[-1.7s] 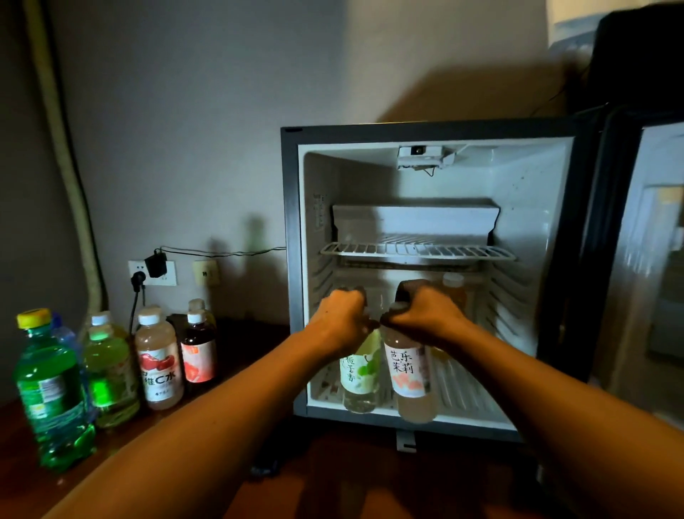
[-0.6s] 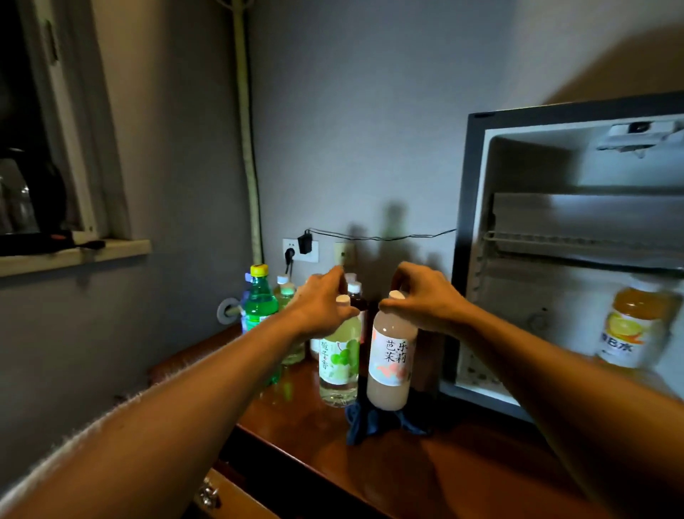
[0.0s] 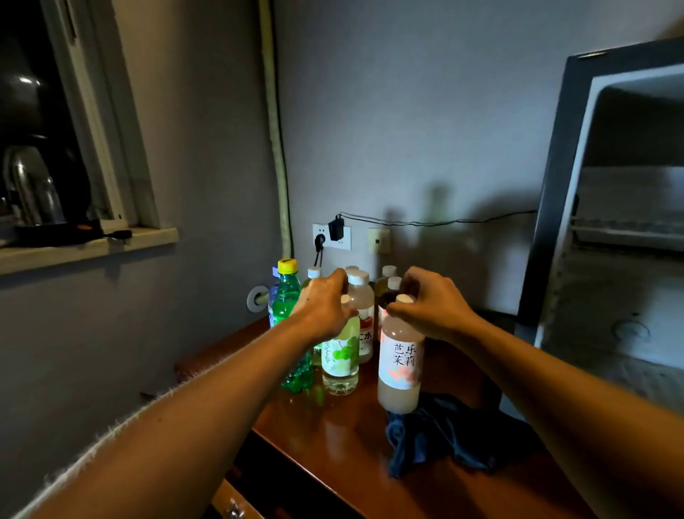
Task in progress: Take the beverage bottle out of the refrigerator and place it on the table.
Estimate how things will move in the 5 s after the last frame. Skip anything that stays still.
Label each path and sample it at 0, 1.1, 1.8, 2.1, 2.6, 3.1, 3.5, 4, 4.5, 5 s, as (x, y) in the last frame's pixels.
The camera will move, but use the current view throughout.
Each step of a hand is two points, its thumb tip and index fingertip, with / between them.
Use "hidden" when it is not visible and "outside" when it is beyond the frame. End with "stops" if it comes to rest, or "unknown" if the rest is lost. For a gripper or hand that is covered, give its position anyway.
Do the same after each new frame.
cloudy drink bottle with pink and white label: (401, 360) (375, 343) (382, 340) stops
orange drink bottle with white cap: outside outside outside outside outside outside outside outside outside (572, 380)
left hand: (360, 307)/(347, 290) (356, 309)/(364, 301) (468, 353)/(447, 317) (559, 370)/(526, 323) outside/(662, 327) outside outside outside outside (629, 366)/(565, 335)
right hand: (386, 307)/(400, 296) (383, 307)/(379, 288) (479, 352)/(477, 300) (577, 376)/(578, 315) outside outside outside outside outside (550, 303)/(577, 289)

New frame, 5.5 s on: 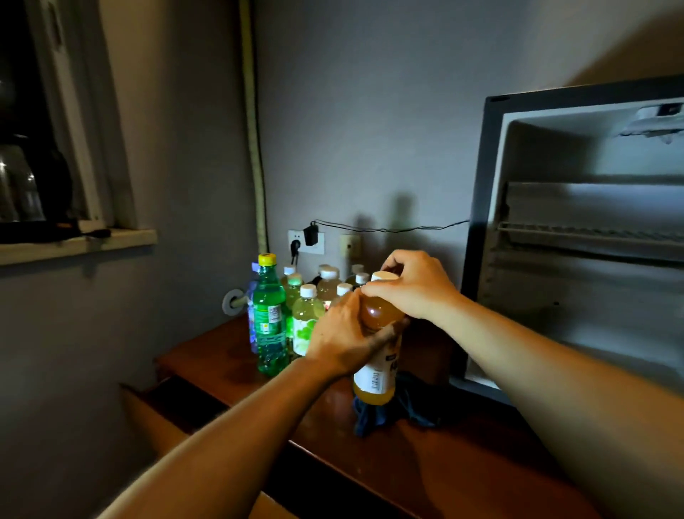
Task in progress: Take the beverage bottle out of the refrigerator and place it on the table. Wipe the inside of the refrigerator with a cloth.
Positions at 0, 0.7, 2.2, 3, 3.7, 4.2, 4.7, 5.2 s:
orange drink bottle with white cap: (378, 340) (298, 353) stops
dark blue cloth: (401, 407) (401, 407) (406, 404) (441, 395) (560, 377) outside outside (652, 388)
left hand: (407, 320)/(377, 297) (313, 337)/(291, 313) (399, 418)/(388, 388) (422, 389)/(419, 369) (554, 394)/(544, 369) outside (652, 458)/(658, 433) (641, 443)/(649, 437)
right hand: (360, 287)/(377, 279) (290, 310)/(293, 294) (413, 428)/(406, 369) (439, 405)/(442, 377) (534, 370)/(537, 377) outside outside/(683, 412) (667, 391)/(656, 380)

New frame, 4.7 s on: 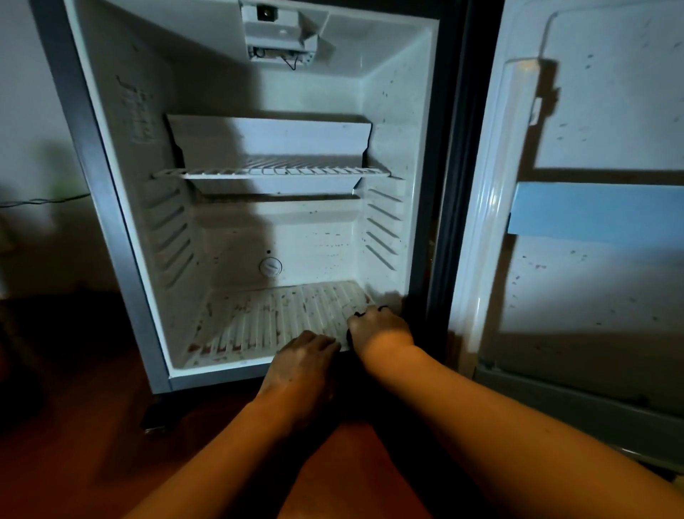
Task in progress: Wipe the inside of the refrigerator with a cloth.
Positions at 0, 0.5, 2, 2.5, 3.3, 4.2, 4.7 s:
dark blue cloth: (355, 332) (338, 307) (327, 288) (332, 316) (321, 331) (302, 309) (305, 329)
left hand: (338, 372)/(341, 346) (329, 363)/(337, 353) (324, 348)/(312, 354) (274, 380)/(275, 354) (164, 298)/(119, 282) (165, 303)/(129, 296) (162, 306)/(118, 297)
right hand: (361, 332)/(356, 318) (347, 305)/(342, 298) (338, 294)/(330, 280) (334, 323)/(338, 309) (326, 333)/(313, 323) (306, 311)/(296, 309) (308, 329)/(302, 325)

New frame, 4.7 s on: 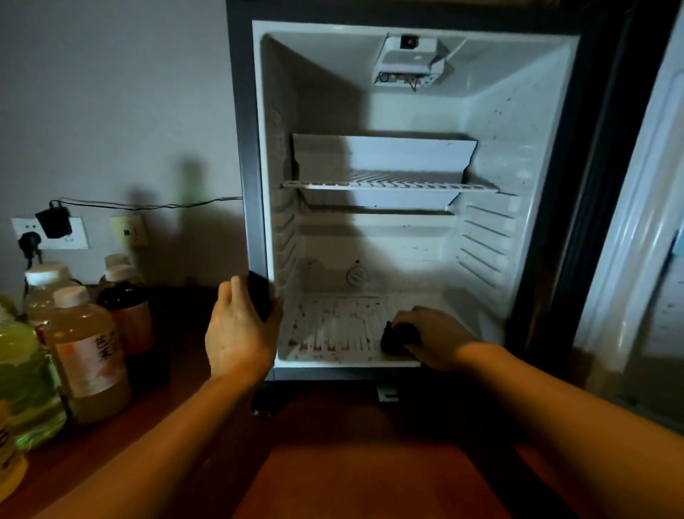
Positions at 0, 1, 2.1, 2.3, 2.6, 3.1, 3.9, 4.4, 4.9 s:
dark blue cloth: (399, 338) (400, 310) (393, 345) (388, 341) (382, 324) (371, 303) (359, 339) (338, 336) (348, 306)
left hand: (279, 299)/(247, 288) (386, 309)/(392, 272) (378, 361)/(387, 324) (383, 368)/(390, 336) (374, 340)/(380, 321) (360, 313)/(370, 288) (357, 372)/(364, 336) (342, 363)/(341, 324) (348, 325)/(346, 300)
right hand: (400, 338)/(393, 334) (390, 308)/(383, 290) (388, 346)/(379, 336) (391, 343)/(366, 335) (391, 334)/(361, 315) (373, 312)/(358, 284) (373, 347)/(352, 336) (355, 349)/(325, 328) (351, 323)/(339, 294)

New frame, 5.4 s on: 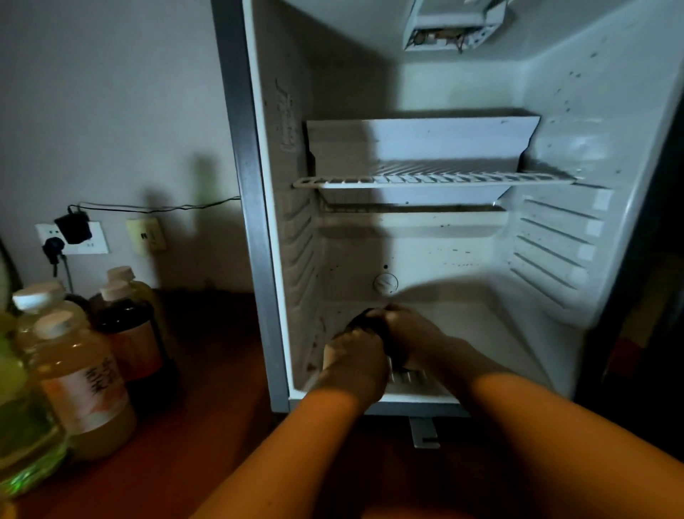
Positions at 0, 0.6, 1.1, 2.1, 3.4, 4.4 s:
dark blue cloth: (374, 330) (376, 373) (349, 359) (327, 321) (316, 357) (319, 295)
left hand: (373, 354)/(372, 329) (363, 387)/(358, 346) (364, 396)/(347, 357) (349, 352)/(343, 331) (284, 341)/(249, 301) (297, 285)/(262, 266)
right hand: (381, 351)/(351, 322) (356, 358)/(352, 356) (342, 344)/(327, 343) (342, 355)/(333, 333) (313, 359)/(310, 339) (302, 276)/(304, 279)

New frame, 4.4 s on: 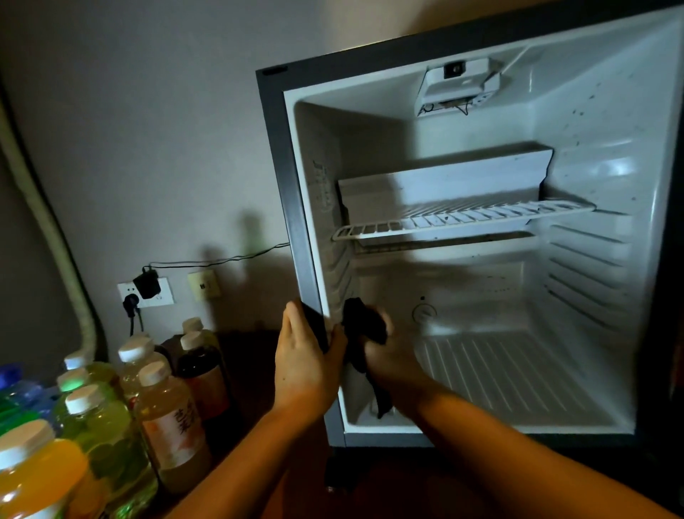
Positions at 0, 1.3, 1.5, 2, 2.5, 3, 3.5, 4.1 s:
dark blue cloth: (363, 334) (362, 311) (365, 338) (364, 330) (372, 326) (356, 278) (348, 235) (341, 200)
left hand: (343, 327)/(312, 312) (342, 315)/(302, 296) (340, 319)/(301, 299) (339, 319)/(308, 302) (342, 324)/(306, 296) (346, 313)/(312, 313) (329, 240)/(305, 229) (331, 220)/(295, 212)
right hand: (347, 317)/(348, 320) (360, 305)/(359, 288) (358, 333)/(354, 328) (354, 307)/(346, 322) (365, 319)/(365, 316) (352, 278)/(357, 255) (338, 232)/(336, 211) (337, 188)/(337, 184)

